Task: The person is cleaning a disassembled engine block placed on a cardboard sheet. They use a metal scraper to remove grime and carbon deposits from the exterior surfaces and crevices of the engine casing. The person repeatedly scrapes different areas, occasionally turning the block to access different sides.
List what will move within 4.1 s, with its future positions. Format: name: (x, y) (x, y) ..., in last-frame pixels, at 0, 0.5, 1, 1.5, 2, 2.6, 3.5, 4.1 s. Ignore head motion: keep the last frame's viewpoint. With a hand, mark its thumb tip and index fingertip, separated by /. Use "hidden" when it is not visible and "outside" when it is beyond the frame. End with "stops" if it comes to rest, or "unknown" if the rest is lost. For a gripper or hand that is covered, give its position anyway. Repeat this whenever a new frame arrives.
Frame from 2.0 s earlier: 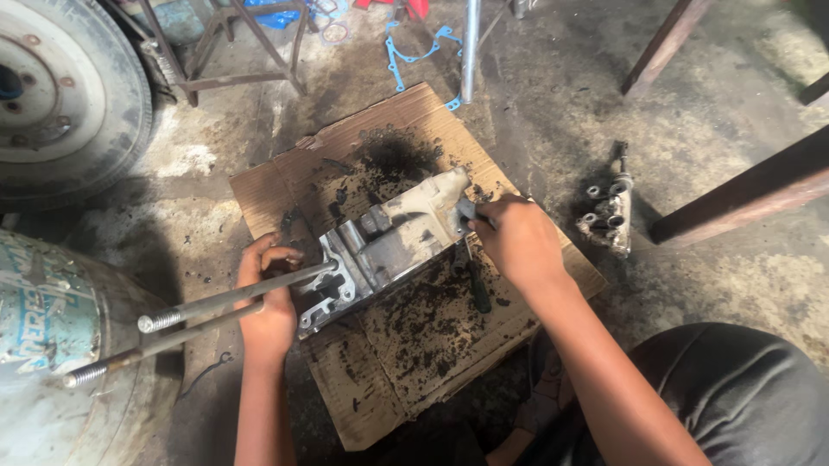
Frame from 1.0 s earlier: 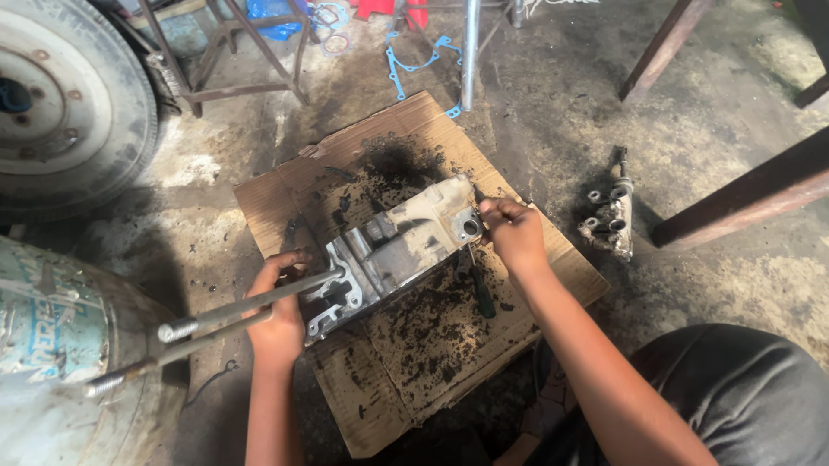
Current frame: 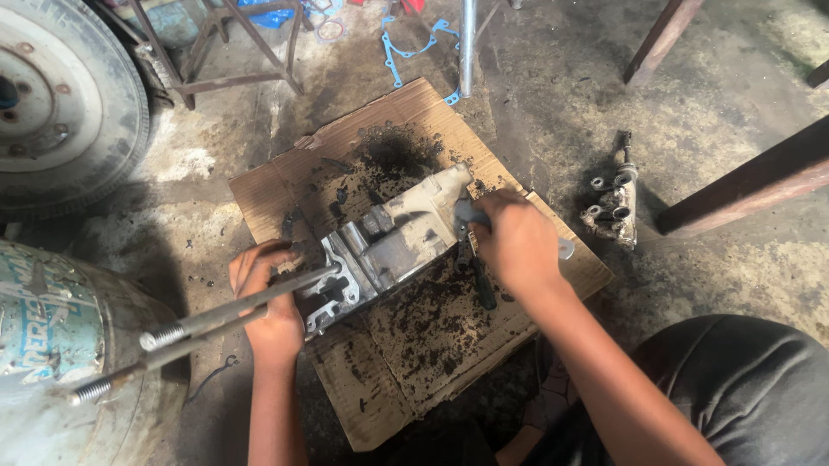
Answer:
aluminium engine casing with two long studs: (385, 243) (386, 239) (386, 239) (386, 243) (391, 244) (359, 229) (362, 229) (362, 236)
flat metal scraper: (471, 212) (455, 216) (464, 252) (504, 212) (480, 217) (499, 216) (438, 218) (441, 223)
left hand: (281, 267)/(294, 256) (283, 266)/(292, 255) (279, 272)/(289, 259) (274, 269)/(281, 252) (272, 271)/(272, 243) (239, 244)/(246, 217) (240, 246)/(261, 233) (242, 251)/(264, 241)
right hand: (475, 228)/(476, 211) (485, 227)/(468, 210) (471, 253)/(476, 250) (505, 220)/(499, 212) (505, 231)/(501, 223) (510, 182)/(500, 173) (433, 232)/(437, 237) (439, 222)/(442, 230)

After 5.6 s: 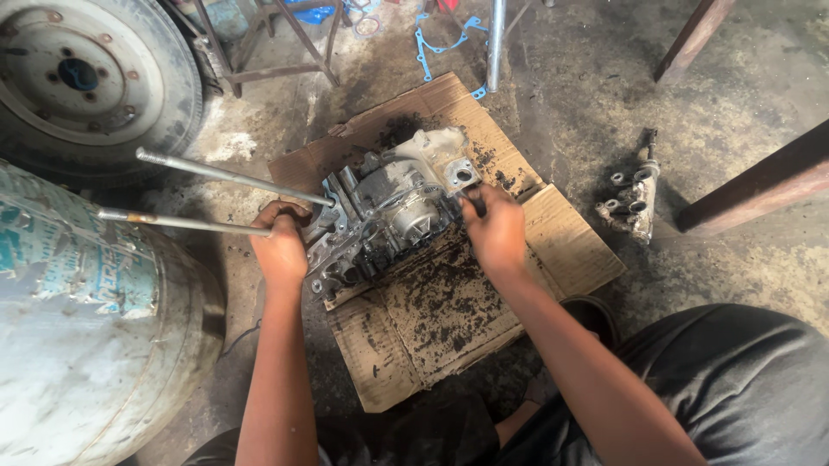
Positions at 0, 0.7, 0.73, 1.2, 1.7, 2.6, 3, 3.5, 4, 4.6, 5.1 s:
flat metal scraper: (466, 197) (473, 213) (475, 207) (475, 200) (468, 201) (468, 193) (463, 203) (460, 222) (454, 224) (471, 217) (461, 211)
right hand: (464, 207)/(466, 207) (471, 212)/(477, 214) (471, 216)/(475, 218) (472, 212)/(476, 211) (467, 213)/(470, 212) (471, 216)/(475, 212) (468, 211)/(467, 211) (464, 227)/(466, 221) (457, 239)/(461, 228) (470, 229)/(483, 240) (468, 231)/(471, 234)

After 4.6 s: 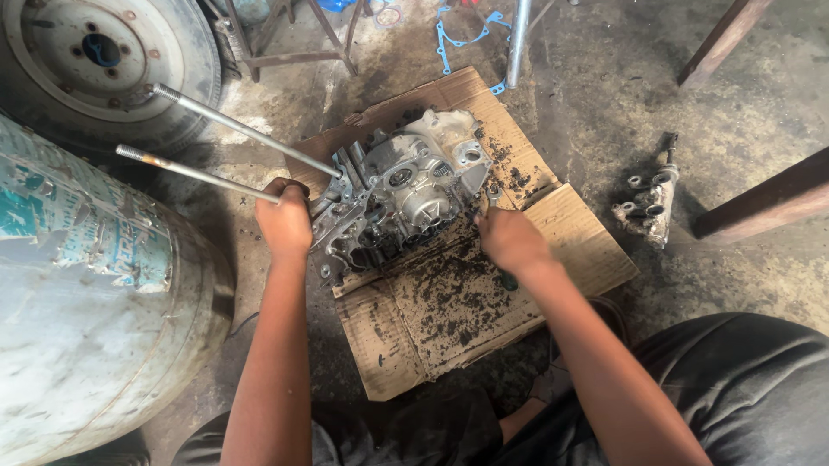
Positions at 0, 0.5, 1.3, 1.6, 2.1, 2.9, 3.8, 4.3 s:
flat metal scraper: (482, 207) (471, 202) (489, 194) (487, 199) (460, 205) (458, 210) (463, 213) (455, 209)
right hand: (480, 220)/(492, 231) (477, 222)/(480, 225) (491, 206)/(496, 199) (497, 232)/(496, 211) (469, 221)/(472, 232) (456, 218)/(453, 233) (472, 237)/(476, 219) (462, 218)/(460, 228)

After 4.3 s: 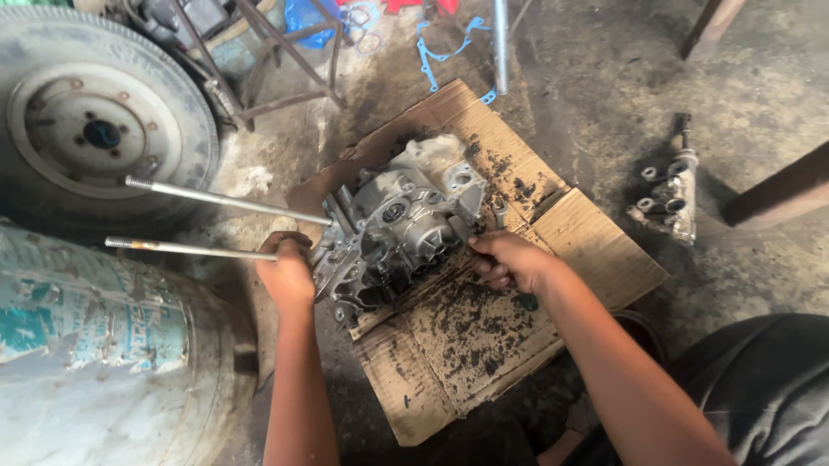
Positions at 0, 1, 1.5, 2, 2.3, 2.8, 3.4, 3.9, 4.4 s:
aluminium engine casing with two long studs: (395, 225) (402, 236) (400, 229) (406, 232) (406, 231) (397, 229) (389, 212) stops
flat metal scraper: (464, 234) (466, 251) (458, 252) (472, 247) (472, 246) (468, 269) (457, 248) (455, 252) (443, 255)
left hand: (292, 244)/(305, 241) (291, 250)/(307, 246) (291, 247)/(307, 245) (296, 248)/(309, 246) (295, 248)/(308, 247) (289, 241)/(301, 243) (285, 210)/(276, 215) stops
right hand: (472, 242)/(472, 252) (469, 266)/(469, 276) (466, 263)/(467, 284) (485, 261)/(494, 267) (482, 267)/(491, 274) (476, 278)/(485, 294) (472, 270)/(480, 252) (469, 270)/(475, 262) (452, 267)/(458, 268)

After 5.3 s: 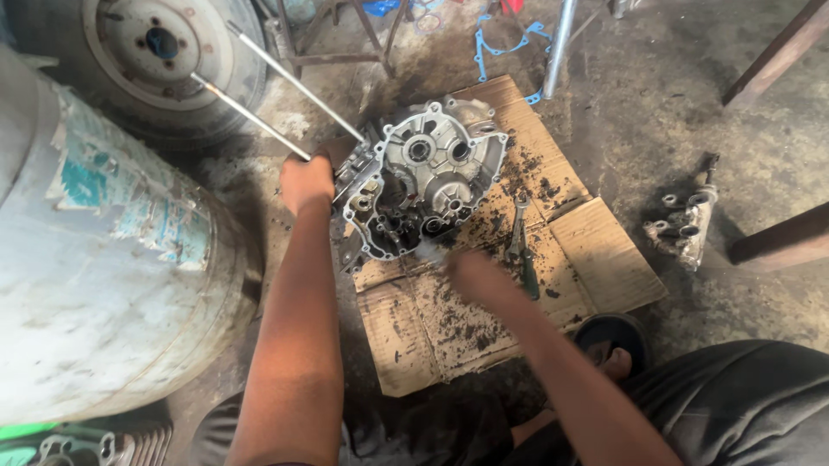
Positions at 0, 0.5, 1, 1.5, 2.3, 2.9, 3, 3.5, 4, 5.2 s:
aluminium engine casing with two long studs: (420, 179) (422, 183) (419, 185) (442, 213) (443, 224) (431, 197) (431, 201) (426, 200) (425, 196) (430, 192)
flat metal scraper: (435, 254) (526, 185) (508, 191) (530, 231) (575, 207) (537, 254) (531, 260) (520, 193) (506, 206) (478, 192)
left hand: (321, 153)/(309, 162) (323, 158)/(312, 167) (322, 168)/(325, 175) (339, 221)/(348, 213) (339, 222)/(340, 213) (318, 183)/(314, 170) (322, 180)/(314, 159) (323, 183)/(324, 174) (321, 179)/(324, 174) (329, 179)/(329, 178)
right hand: (453, 274)/(453, 276) (530, 197)/(539, 192) (521, 208)/(526, 211) (530, 234)/(547, 241) (580, 225)/(581, 198) (576, 246)/(568, 235) (550, 267)/(552, 255) (529, 220)/(525, 205) (516, 222)/(509, 207) (478, 210)/(491, 197)

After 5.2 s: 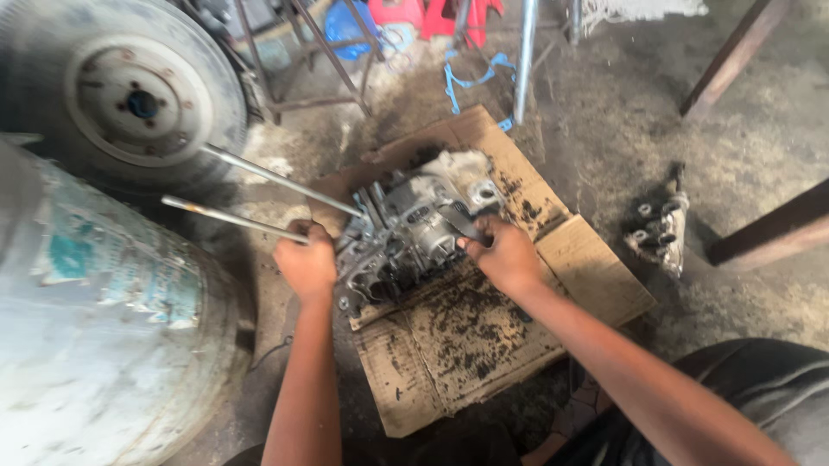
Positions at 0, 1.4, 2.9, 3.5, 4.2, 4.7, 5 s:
flat metal scraper: (461, 224) (459, 236) (432, 240) (443, 223) (452, 251) (444, 190) (502, 146)
left hand: (314, 228)/(315, 226) (314, 227)/(316, 225) (311, 225)/(313, 227) (311, 226)/(314, 229) (312, 222)/(318, 230) (314, 224)/(313, 226) (323, 252)/(324, 247)
right hand: (463, 242)/(475, 228) (454, 248)/(451, 243) (430, 253)/(425, 251) (472, 257)/(453, 236) (467, 269)/(462, 268) (469, 212)/(474, 215) (517, 170)/(508, 168)

